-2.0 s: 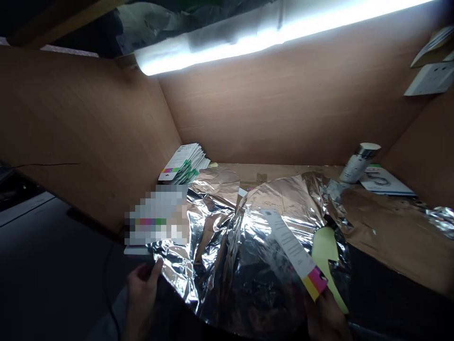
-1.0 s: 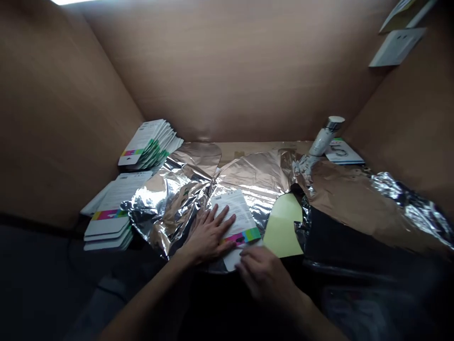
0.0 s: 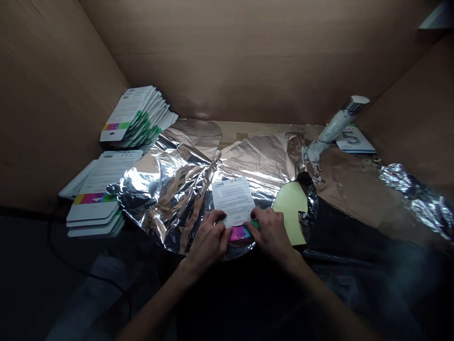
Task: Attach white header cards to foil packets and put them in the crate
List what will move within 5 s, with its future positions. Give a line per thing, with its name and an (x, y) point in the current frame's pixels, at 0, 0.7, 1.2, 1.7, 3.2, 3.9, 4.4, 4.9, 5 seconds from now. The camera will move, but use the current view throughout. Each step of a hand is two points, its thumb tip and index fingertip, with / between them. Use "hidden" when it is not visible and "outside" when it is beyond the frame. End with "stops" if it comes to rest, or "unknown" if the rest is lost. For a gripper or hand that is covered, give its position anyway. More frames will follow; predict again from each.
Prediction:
white balloon packaging card: (234, 206) (232, 191) (231, 190) (250, 185) (261, 230) (398, 155) (355, 138) stops
silver foil balloon: (252, 164) (252, 164) (252, 164) (252, 164) (252, 164) (252, 164) (240, 193) (233, 199) (230, 195)
left hand: (231, 227)/(229, 236) (225, 209)/(233, 198) (226, 210)/(233, 198) (251, 206)/(255, 194) (243, 218)/(241, 241) (279, 240)/(283, 233) (156, 175)/(153, 163) (167, 175)/(170, 161) (170, 174)/(176, 158)
right hand: (248, 222)/(251, 220) (287, 209)/(274, 202) (297, 218)/(283, 212) (287, 213)/(287, 218) (339, 237)/(325, 220) (434, 161)/(416, 166) unknown

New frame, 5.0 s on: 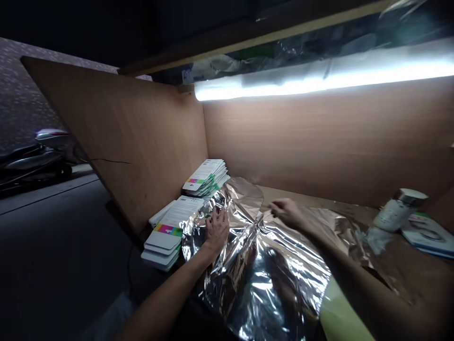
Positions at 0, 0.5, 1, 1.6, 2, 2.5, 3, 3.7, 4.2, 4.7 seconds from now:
silver foil balloon: (273, 260) (241, 246) (248, 250) (281, 247) (276, 265) (264, 264) (273, 261) (327, 224) stops
left hand: (223, 223)/(229, 211) (224, 209)/(222, 205) (245, 215)/(244, 218) (266, 267)/(269, 242) (252, 277)/(248, 248) (232, 273)/(226, 263) (232, 234)/(234, 209) (297, 214)/(294, 210) (301, 213)/(296, 211) (321, 188)/(322, 189)
right hand: (265, 202)/(269, 212) (234, 197)/(238, 196) (234, 185)/(247, 176) (337, 238)/(332, 236) (310, 241)/(317, 225) (294, 253)/(297, 233) (289, 307)/(277, 287) (371, 230)/(365, 232) (313, 258)/(317, 230) (342, 195)/(344, 196)

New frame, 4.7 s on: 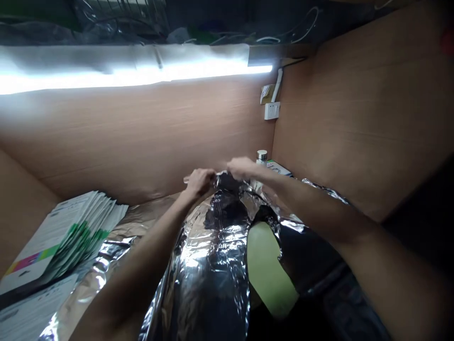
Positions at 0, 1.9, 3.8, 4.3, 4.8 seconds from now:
silver foil balloon: (231, 204) (275, 217) (237, 211) (203, 231) (201, 236)
left hand: (215, 178)/(217, 178) (400, 320)/(405, 326) (245, 220)/(234, 206) (240, 235)/(232, 220) unknown
right hand: (228, 177)/(230, 177) (391, 271)/(381, 291) (269, 190)/(274, 193) (222, 197)/(221, 198) (180, 279)/(184, 264)

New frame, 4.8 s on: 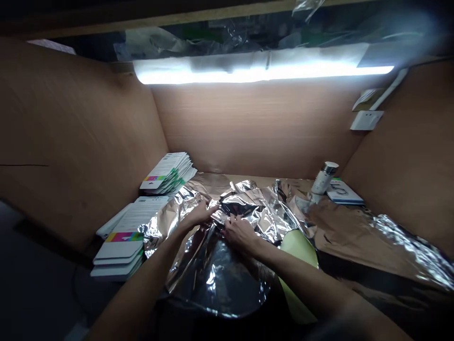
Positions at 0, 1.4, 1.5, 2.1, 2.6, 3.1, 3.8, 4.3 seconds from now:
silver foil balloon: (245, 210) (255, 240) (261, 243) (249, 260) (233, 238) (235, 275) (229, 254) (232, 254)
right hand: (223, 231)/(227, 224) (278, 235)/(280, 233) (282, 234)/(286, 237) (296, 305)/(289, 292) (260, 289)/(253, 278) (273, 320)/(247, 303) (249, 257)/(247, 228) (262, 280)/(251, 275)

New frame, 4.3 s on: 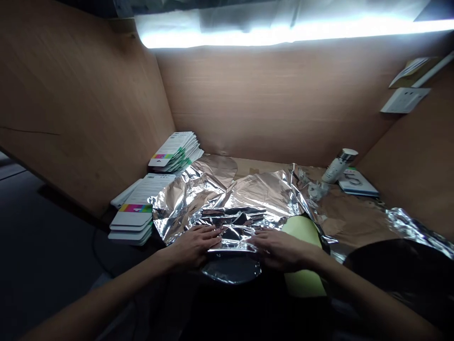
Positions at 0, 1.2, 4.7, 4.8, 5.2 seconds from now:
silver foil balloon: (234, 231) (232, 220) (277, 237) (275, 237) (271, 244)
white balloon packaging card: (140, 200) (140, 200) (229, 209) (229, 209) (227, 215)
left hand: (209, 255)/(226, 243) (218, 216)/(224, 204) (216, 229)/(239, 216) (216, 230)/(237, 220) (221, 239)/(230, 237)
right hand: (262, 256)/(251, 251) (246, 220)/(247, 206) (280, 235)/(266, 229) (278, 233)/(266, 229) (271, 233)/(264, 234)

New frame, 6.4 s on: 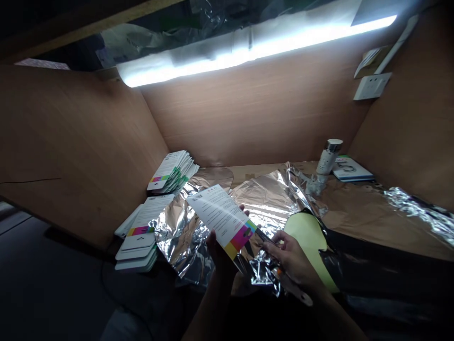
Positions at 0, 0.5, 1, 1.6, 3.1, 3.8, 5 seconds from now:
silver foil balloon: (264, 260) (248, 243) hidden hidden hidden hidden hidden
white balloon packaging card: (222, 221) (233, 224) (242, 227) (249, 233) (252, 238) (251, 228) (250, 228)
right hand: (261, 241)/(271, 246) (244, 273)/(228, 252) (251, 256)/(245, 252) (243, 283)/(245, 256) (266, 255)/(269, 245) (296, 233)/(291, 235) (302, 238)/(294, 240)

